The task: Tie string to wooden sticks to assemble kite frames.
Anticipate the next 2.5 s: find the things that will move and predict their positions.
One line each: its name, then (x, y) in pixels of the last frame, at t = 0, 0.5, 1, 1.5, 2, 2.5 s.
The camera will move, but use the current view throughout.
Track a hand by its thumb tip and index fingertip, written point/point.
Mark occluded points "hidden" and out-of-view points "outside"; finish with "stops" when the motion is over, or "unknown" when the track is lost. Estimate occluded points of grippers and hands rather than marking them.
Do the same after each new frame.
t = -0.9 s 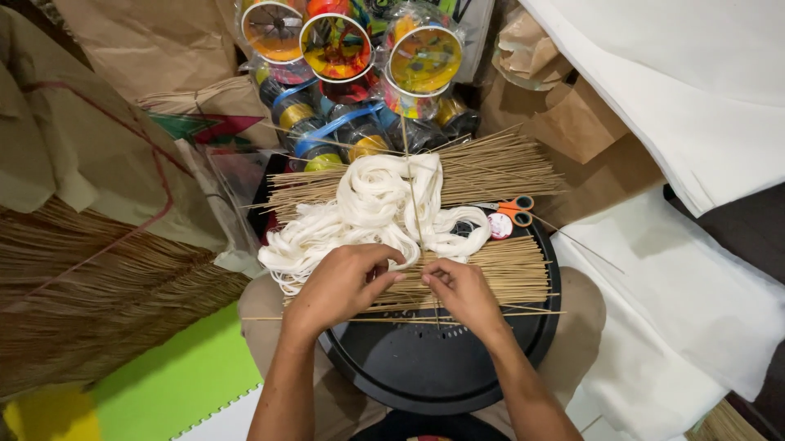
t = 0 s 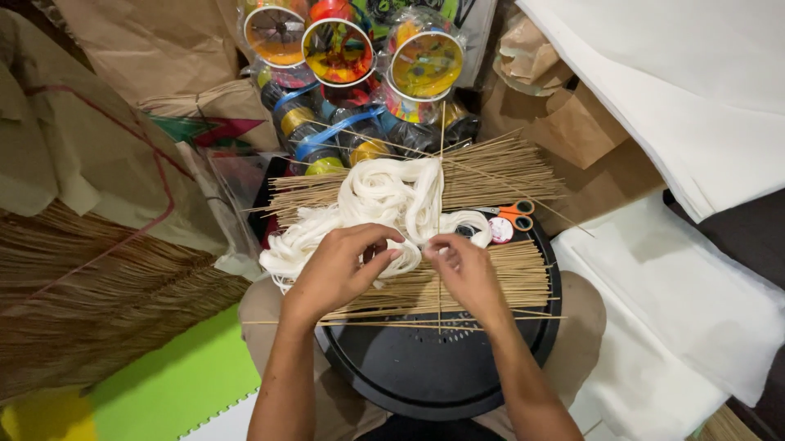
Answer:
strand of white string: hidden (409, 242) (431, 251) (451, 237) (490, 243) (493, 256)
left hand: (395, 251)/(408, 239) (393, 241)/(406, 233) (424, 252)/(433, 248) (382, 244)/(389, 242) (397, 252)/(394, 207) (459, 279)/(464, 270)
right hand: (432, 260)/(428, 244) (448, 260)/(440, 256) (412, 281)/(411, 250) (530, 227)/(518, 229) (524, 239)/(513, 244) (532, 239)/(518, 243)

